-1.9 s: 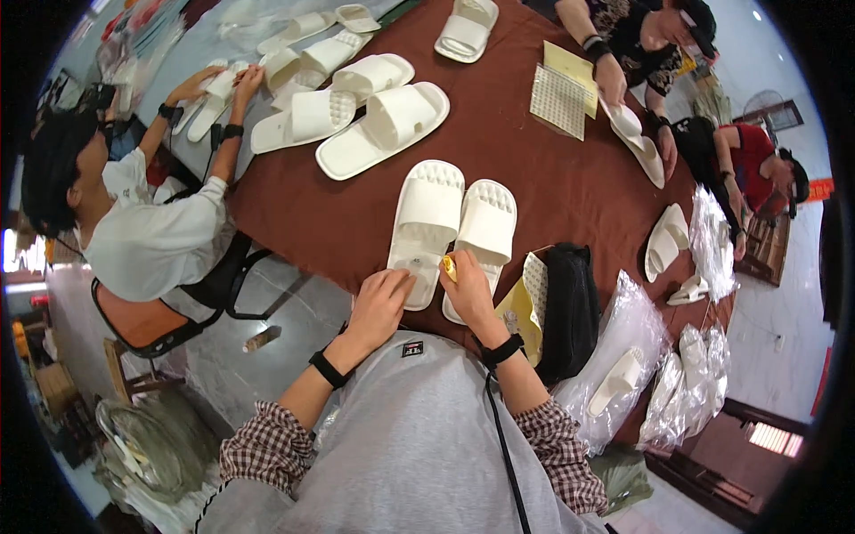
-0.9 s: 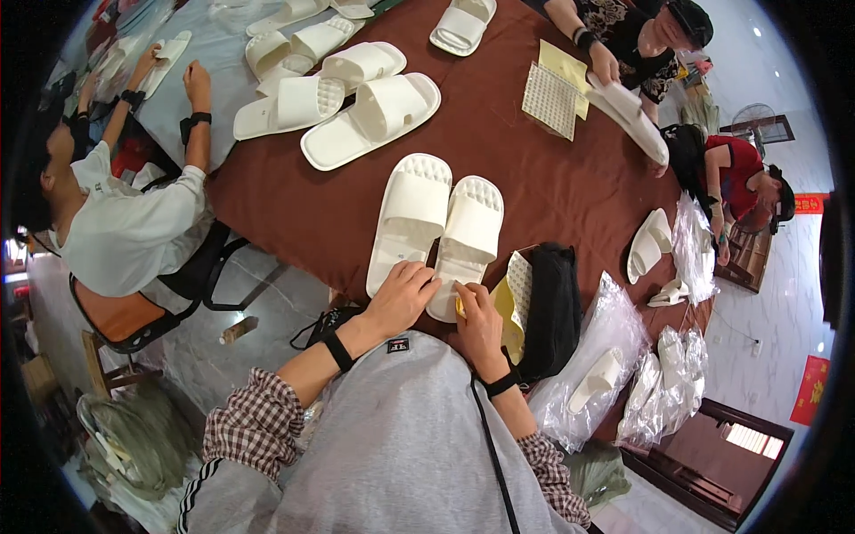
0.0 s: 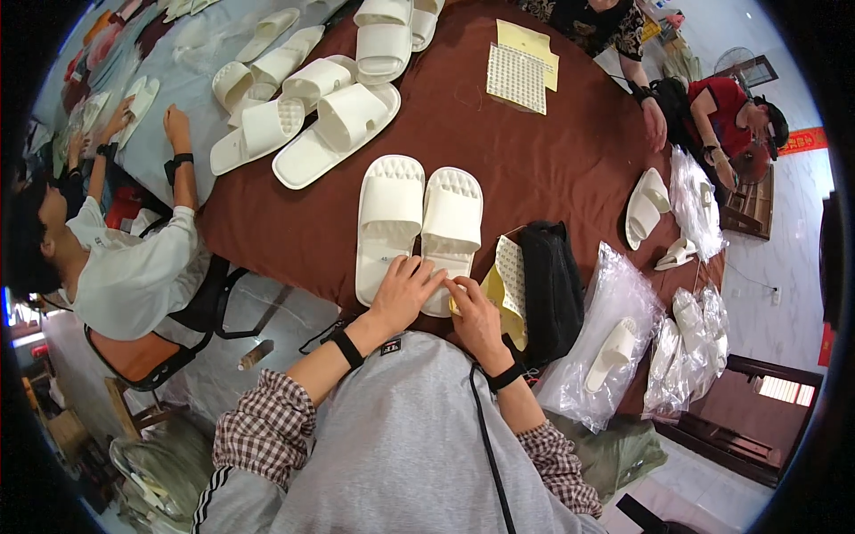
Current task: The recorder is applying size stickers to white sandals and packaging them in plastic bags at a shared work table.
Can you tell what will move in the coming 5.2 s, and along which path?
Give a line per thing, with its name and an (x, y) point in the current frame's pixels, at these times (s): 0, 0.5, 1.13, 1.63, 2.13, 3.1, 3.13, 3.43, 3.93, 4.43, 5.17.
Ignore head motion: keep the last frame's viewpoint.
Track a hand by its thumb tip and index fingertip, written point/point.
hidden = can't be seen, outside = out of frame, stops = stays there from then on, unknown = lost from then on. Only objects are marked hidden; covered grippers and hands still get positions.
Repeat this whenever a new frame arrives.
white slide sandal: (389, 224) (389, 224) (389, 224) (389, 224) (389, 223) (356, 208) (357, 207) (338, 183) (313, 136) (306, 100) (289, 88)
white slide sandal: (450, 234) (450, 234) (450, 234) (450, 234) (448, 240) (394, 255) (393, 254) (367, 230) (333, 179) (337, 127) (324, 104)
small yellow-handled tool: (453, 304) hidden hidden (448, 302) (468, 232) (437, 267) (436, 268) (455, 285) (443, 294) (441, 292) (447, 285)
left hand: (427, 289)/(443, 272) (424, 291)/(440, 271) (424, 293)/(441, 273) (423, 299)/(439, 279) (402, 311)/(403, 274) (401, 300)/(387, 256) (400, 296)/(387, 253) (374, 268)/(358, 230) (330, 221)/(313, 169) (343, 164)/(319, 128) (368, 179)/(356, 140)
right hand: (459, 311)/(449, 280) (458, 310)/(448, 279) (454, 307)/(449, 279) (457, 309)/(450, 279) (457, 241)/(468, 202) (417, 272)/(430, 246) (418, 273)/(431, 245) (439, 288)/(451, 259) (435, 296)/(446, 269) (433, 297)/(445, 269) (437, 288)/(445, 265)

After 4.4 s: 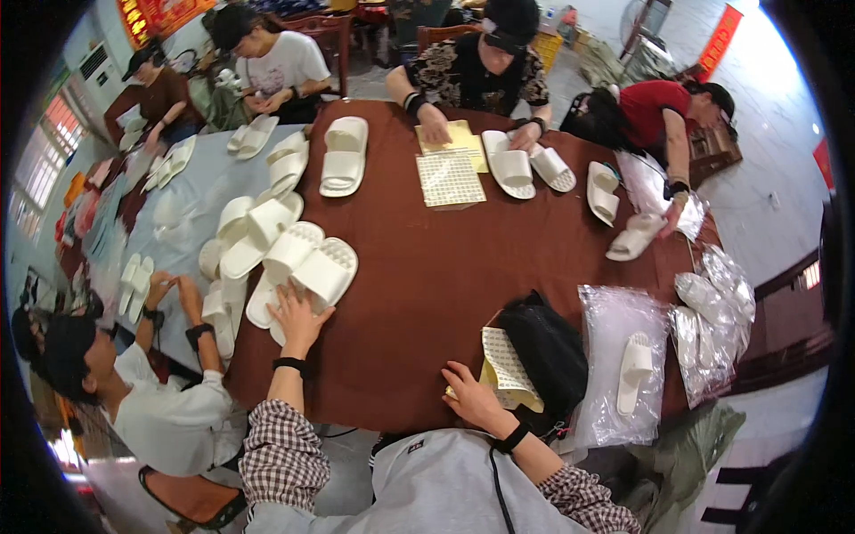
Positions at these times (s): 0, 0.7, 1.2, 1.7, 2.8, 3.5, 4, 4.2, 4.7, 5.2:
white slide sandal: (283, 267) (262, 259) stops
white slide sandal: (317, 283) (299, 269) stops
white slide sandal: (631, 242) (631, 242) (631, 242) (602, 244) (335, 371) (334, 357) (382, 356) stops
white slide sandal: (648, 227) (648, 227) (648, 227) (627, 243) (399, 411) (408, 382) (426, 369) (433, 368) (436, 361) (435, 358)
small yellow-handled tool: (450, 391) (450, 386) (608, 276) hidden hidden (437, 380) (438, 355) (443, 355) (452, 408) (472, 406)
left hand: (333, 311)/(303, 285) (358, 317)/(336, 288) (442, 363)/(432, 325) (453, 361)/(442, 326) (343, 354)/(331, 322) (371, 377)/(333, 343) (407, 388)/(383, 348) (409, 392)/(386, 352) (412, 412)/(415, 385) (429, 407)/(439, 386)
right hand: (445, 397)/(447, 371) (441, 391)/(442, 370) (596, 273)/(603, 268) (594, 267)/(609, 255) (448, 368)/(419, 373) (425, 386)/(448, 339) (449, 357)/(430, 330) (450, 359)/(432, 333) (460, 408)/(444, 389) (459, 412)/(444, 394)

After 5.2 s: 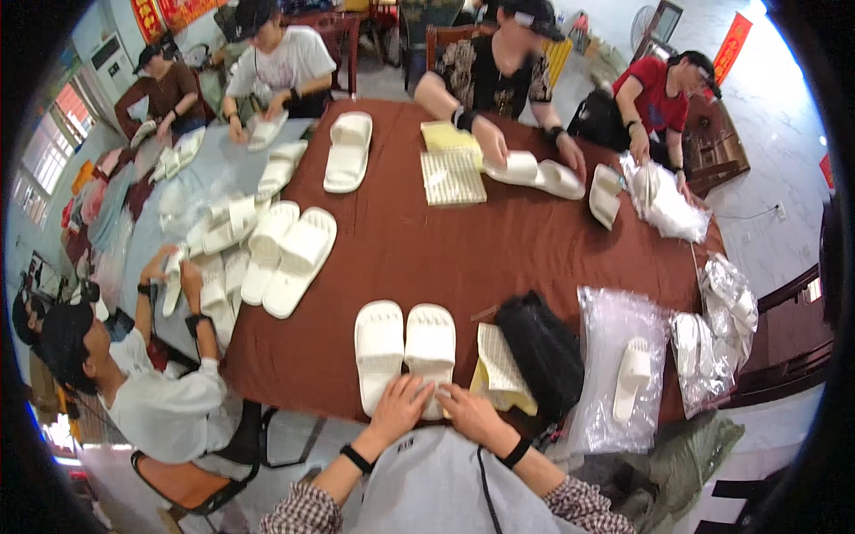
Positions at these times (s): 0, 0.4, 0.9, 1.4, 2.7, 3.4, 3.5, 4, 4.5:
small yellow-handled tool: (465, 405) (481, 404) (500, 403) (512, 399) (500, 394) (393, 369) (391, 369) (382, 374) (659, 401)
bundle of clear plastic bags: (664, 200) (664, 200) (664, 200) (664, 200) hidden hidden hidden hidden (595, 369)
left hand: (421, 403)/(432, 383) (420, 408)/(431, 390) (419, 411)/(429, 385) (449, 402)/(457, 384) (409, 410)/(417, 394) (381, 411)/(378, 389) (381, 410)/(378, 387) (374, 409)/(377, 387) (464, 397)/(469, 386)
right hand: (452, 410)/(437, 391) (444, 399)/(432, 380) (502, 402)/(497, 392) (512, 401)/(511, 390) (495, 395)/(501, 391) (392, 375)/(395, 366) (392, 374)/(395, 366) (390, 380)/(388, 368) (652, 390)/(651, 383)

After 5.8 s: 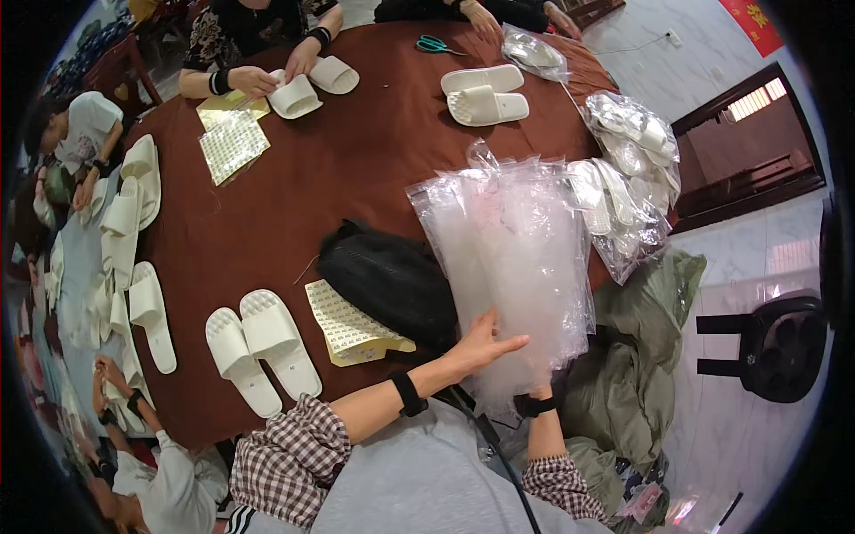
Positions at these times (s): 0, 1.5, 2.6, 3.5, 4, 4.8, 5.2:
bundle of clear plastic bags: (518, 274) (590, 256) (690, 205) (673, 239) (502, 252) (502, 250) (520, 245)
flat stack of clear plastic bags: (484, 259) (484, 259) (484, 259) (484, 259) (497, 264) (503, 257) (519, 252)
left hand: (526, 341)/(495, 304) (545, 309)/(542, 275) (606, 336)/(638, 267) (574, 373)/(601, 297) (471, 314)/(467, 292) (471, 298)/(455, 266) (488, 294)/(450, 260)
right hand: (509, 334)/(519, 309) (585, 305)/(577, 300) (626, 301)/(618, 298) (586, 290)/(580, 288) (575, 277)/(571, 275) stops

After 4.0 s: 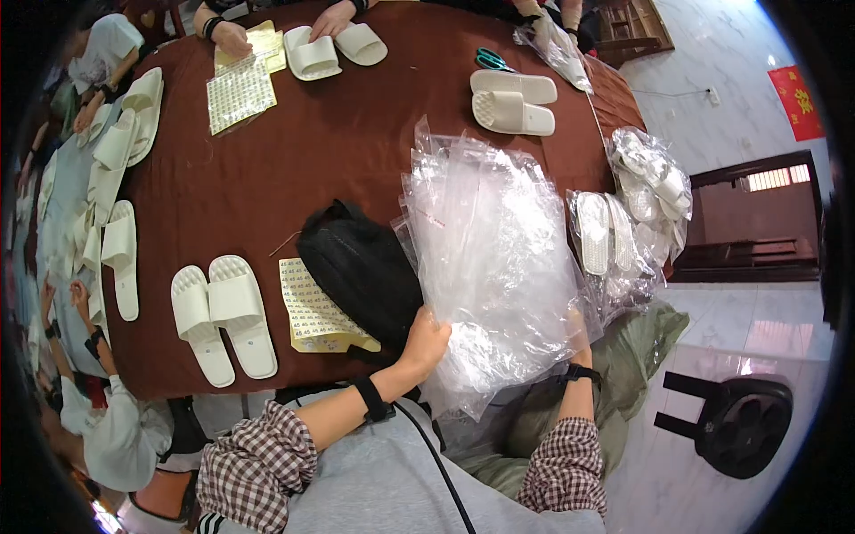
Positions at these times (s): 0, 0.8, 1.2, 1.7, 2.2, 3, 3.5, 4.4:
bundle of clear plastic bags: (492, 267) (491, 264) (511, 264) (568, 267) (401, 110) (139, 280) (149, 269) (144, 274)
flat stack of clear plastic bags: (484, 280) (494, 274) (511, 273) (556, 284) (353, 143) (151, 279) (160, 270) (155, 270)
left hand: (445, 326)/(446, 301) (449, 308)/(439, 272) (467, 307)/(437, 263) (516, 327)/(520, 314) (346, 255)/(363, 238) (147, 342)/(152, 333) (155, 330)/(156, 312) (147, 327)/(152, 310)
right hand: (559, 309)/(555, 305) (560, 309)/(560, 299) (558, 309)/(555, 302) (567, 319)/(561, 313) (474, 250)/(461, 240) (194, 238)/(196, 239) (209, 222)/(222, 228) (179, 312)/(148, 287)

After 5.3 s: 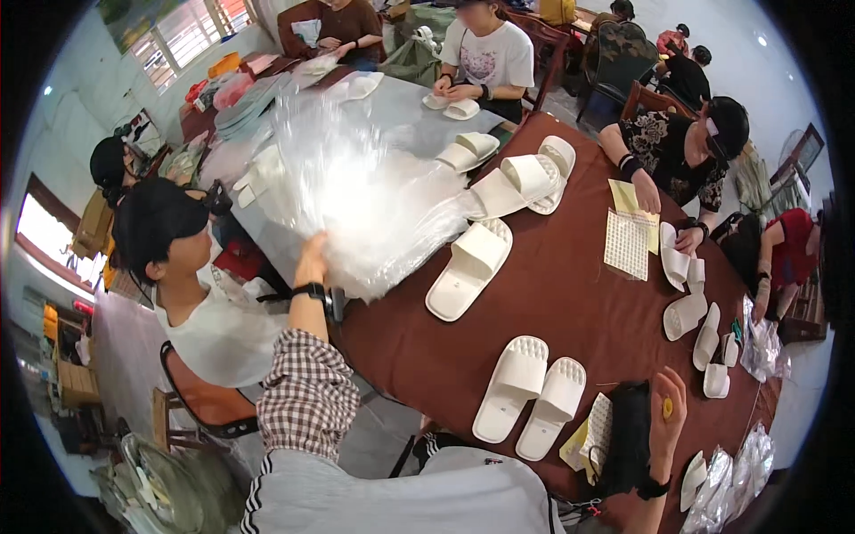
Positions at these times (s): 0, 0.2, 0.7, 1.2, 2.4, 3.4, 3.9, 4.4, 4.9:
small yellow-handled tool: (667, 407) (669, 427) (678, 452) (655, 499) (643, 501) (526, 447) (534, 457) (541, 448) (551, 398)
bundle of clear plastic bags: (363, 200) (360, 225) (330, 206) (348, 207) (345, 182) (264, 141) stops
flat stack of clear plastic bags: (370, 214) (372, 238) (333, 219) (334, 211) (332, 185) hidden hidden hidden hidden
left hand: (323, 230)/(329, 233) (333, 255)/(339, 254) (299, 251)/(299, 243) (298, 251)/(303, 244) (279, 225)/(272, 209) (473, 418)/(487, 399) (477, 424)/(492, 402) (491, 435)/(491, 400) (505, 389)/(518, 363)
right hand: (656, 395)/(661, 375) (657, 419)/(663, 400) (672, 442)/(677, 428) (652, 489)/(655, 482) (641, 489)/(641, 483) (530, 451)/(535, 428) (534, 463)/(539, 437) (536, 453)/(541, 430) (546, 408)/(560, 372)

